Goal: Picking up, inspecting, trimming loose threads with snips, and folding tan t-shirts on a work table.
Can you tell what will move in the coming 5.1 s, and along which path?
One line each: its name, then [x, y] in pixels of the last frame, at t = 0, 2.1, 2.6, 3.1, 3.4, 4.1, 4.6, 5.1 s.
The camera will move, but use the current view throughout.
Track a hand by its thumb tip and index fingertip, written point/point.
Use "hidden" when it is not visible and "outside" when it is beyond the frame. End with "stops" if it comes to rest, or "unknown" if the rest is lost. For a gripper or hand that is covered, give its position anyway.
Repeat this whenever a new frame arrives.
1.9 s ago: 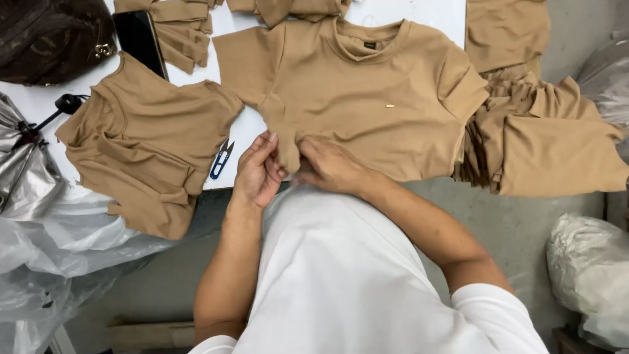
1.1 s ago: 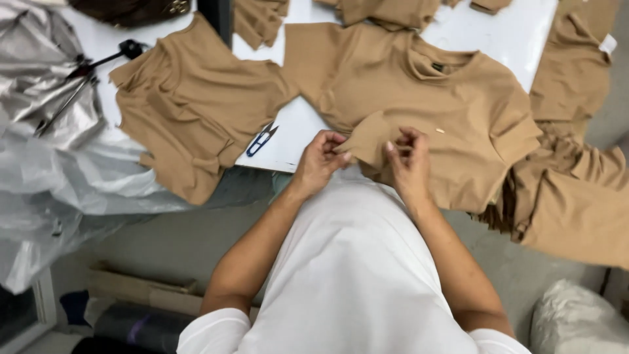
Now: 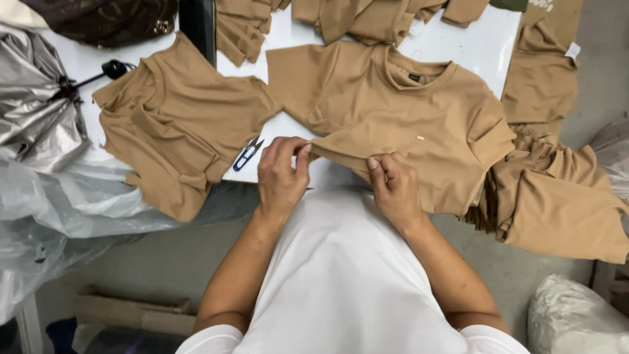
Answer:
tan t-shirt with small gold chest badge: [398, 123] [312, 145] [330, 154] [391, 112] [396, 113] [397, 113] [386, 130] [385, 128]
blue-handled thread snips: [248, 153] hidden hidden hidden [259, 147] [306, 118] [265, 125] [233, 123]
right hand: [372, 159]/[369, 169] [384, 184]/[371, 169] [434, 176]/[418, 157] [565, 116]/[587, 116] [361, 148]/[369, 139] [344, 155]/[344, 154] [347, 142]/[343, 131] [323, 141]/[324, 115]

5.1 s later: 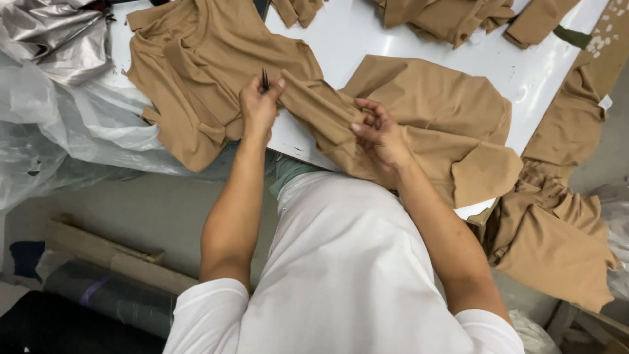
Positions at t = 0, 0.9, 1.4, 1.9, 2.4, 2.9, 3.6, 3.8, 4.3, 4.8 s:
tan t-shirt with small gold chest badge: [418, 128] [414, 119] [425, 185] [417, 153] [420, 150] [416, 147] [416, 138] stops
blue-handled thread snips: [263, 84] [314, 128] [367, 175] [368, 128] [364, 130] [382, 156] [415, 154] [427, 169] [420, 167] [415, 169]
left hand: [282, 82]/[277, 83] [286, 128]/[292, 120] [402, 183]/[396, 182] [393, 156]/[376, 129] [385, 146]/[388, 136] [397, 167]/[400, 159] [425, 157]/[432, 131] [428, 177]/[434, 152] [416, 178]/[422, 149] [416, 178]/[420, 150]
right hand: [350, 125]/[357, 100] [364, 119]/[362, 117] [509, 234]/[489, 239] [452, 155]/[443, 159] [440, 169]/[441, 164] [446, 170]/[443, 165] [435, 156]/[430, 145] [434, 160]/[429, 146] [429, 163]/[422, 150] [430, 164]/[417, 154]

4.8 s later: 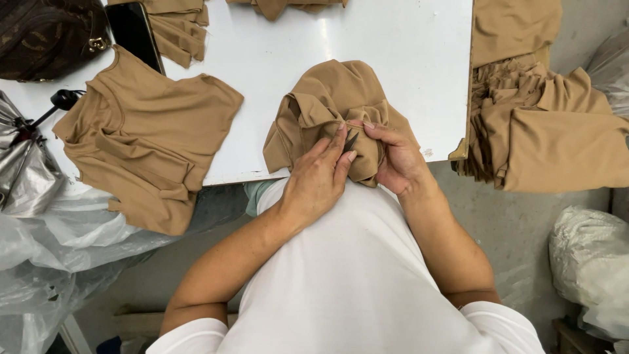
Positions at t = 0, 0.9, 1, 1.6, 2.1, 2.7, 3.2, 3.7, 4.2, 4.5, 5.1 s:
blue-handled thread snips: [349, 144] [347, 142] [346, 142] [345, 146] [342, 149] [327, 155] [329, 147] [330, 140] [319, 143] [325, 136] [328, 148]
left hand: [351, 153]/[346, 122] [350, 151]/[343, 122] [350, 151]/[342, 121] [353, 153]/[344, 117] [346, 156]/[345, 122] [342, 155]/[336, 122] [315, 135]/[320, 118] [347, 139]/[348, 137] [348, 143]/[349, 126] [340, 134]/[339, 135] [345, 144]/[342, 149]
right hand: [367, 129]/[352, 124] [361, 127]/[346, 123] [359, 129]/[346, 125] [346, 149]/[344, 135] [348, 150]/[345, 132] [355, 144]/[347, 139] [361, 137]/[357, 139] [357, 141]/[354, 140] [356, 144]/[352, 144] [353, 143]/[349, 144] [350, 147]/[352, 141]

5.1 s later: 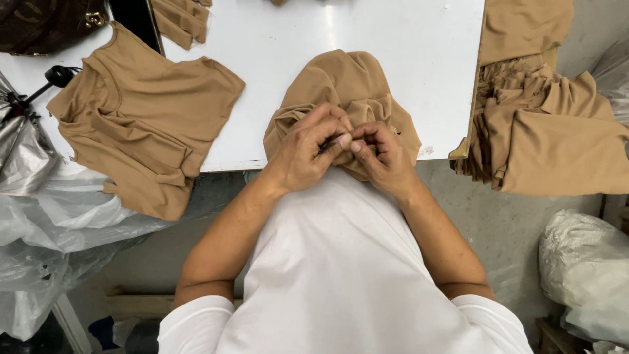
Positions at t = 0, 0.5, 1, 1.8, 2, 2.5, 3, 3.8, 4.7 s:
tan t-shirt with small gold chest badge: [342, 106] [353, 114] [358, 113] [377, 115] [377, 133] [373, 126] [358, 118] [354, 124] [337, 117]
blue-handled thread snips: [330, 143] [290, 142] [330, 146] [295, 153] [310, 156] [295, 137] [303, 153] [314, 172] [324, 170]
left hand: [348, 139]/[345, 144] [306, 118]/[311, 136] [339, 146]/[343, 138] [327, 143]/[301, 164] [308, 120]/[324, 139] [319, 120]/[327, 141] [318, 161]/[334, 153] [326, 173]/[321, 172] [330, 173]/[337, 154]
right hand: [352, 143]/[355, 137] [373, 145]/[374, 144] [392, 145]/[385, 137] [420, 157]/[388, 136] [389, 171]/[357, 157] [361, 160]/[349, 154] [402, 167]/[377, 160] [477, 129]/[434, 102] [374, 162]/[367, 156]

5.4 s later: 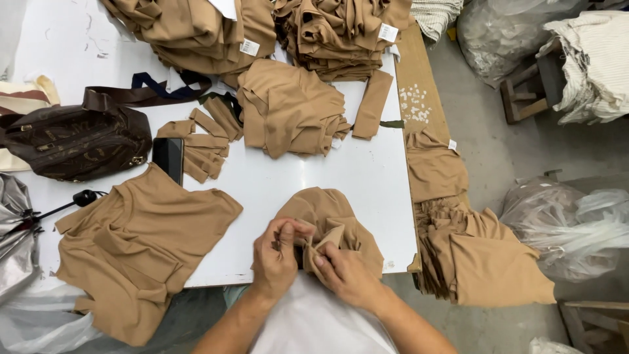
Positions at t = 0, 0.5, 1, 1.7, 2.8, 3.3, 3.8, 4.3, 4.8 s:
tan t-shirt with small gold chest badge: [324, 229] [321, 232] [321, 233] [312, 237] [305, 231] [306, 234] [309, 227] [306, 223] [302, 225]
blue-handled thread snips: [285, 246] [260, 242] [286, 265] [319, 294] hidden hidden hidden hidden [296, 249]
left hand: [287, 225]/[297, 229] [268, 221]/[281, 228] [285, 248]/[298, 250] [331, 297]/[309, 307] [273, 223]/[278, 230] [180, 169]/[167, 164] [186, 158]/[151, 156] [188, 153]/[145, 148] [306, 253]/[310, 252]
right hand: [319, 258]/[323, 260] [349, 251]/[356, 262] [374, 258]/[355, 253] [364, 239]/[341, 220] [322, 255]/[328, 264] [313, 252]/[310, 258] [318, 251]/[314, 258] [317, 246]/[313, 253] [314, 249]/[313, 252]

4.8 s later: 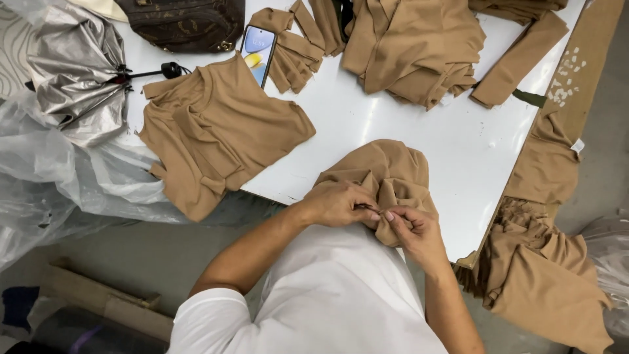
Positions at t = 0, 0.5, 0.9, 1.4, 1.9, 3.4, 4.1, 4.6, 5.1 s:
tan t-shirt with small gold chest badge: [381, 185] [385, 185] [407, 200] [415, 216] [412, 218] [400, 200] [405, 203] [411, 212] [417, 220]
blue-handled thread snips: [366, 207] [364, 206] [363, 204] [353, 199] [352, 203] [394, 236] [378, 225] [388, 221] hidden
left hand: [376, 217]/[379, 216] [379, 183]/[381, 203] [378, 179]/[371, 201] [371, 179]/[362, 199] [379, 202]/[368, 218] [407, 230]/[391, 238] [396, 224]/[377, 232] [396, 223]/[403, 218] [395, 237]/[421, 237]
right hand: [384, 214]/[381, 215] [389, 214]/[388, 214] [401, 223]/[396, 217] [419, 232]/[416, 235] [455, 242]/[441, 232] [431, 226]/[423, 197] [439, 220]/[437, 207] [429, 241]/[419, 228] [402, 259]/[396, 241]

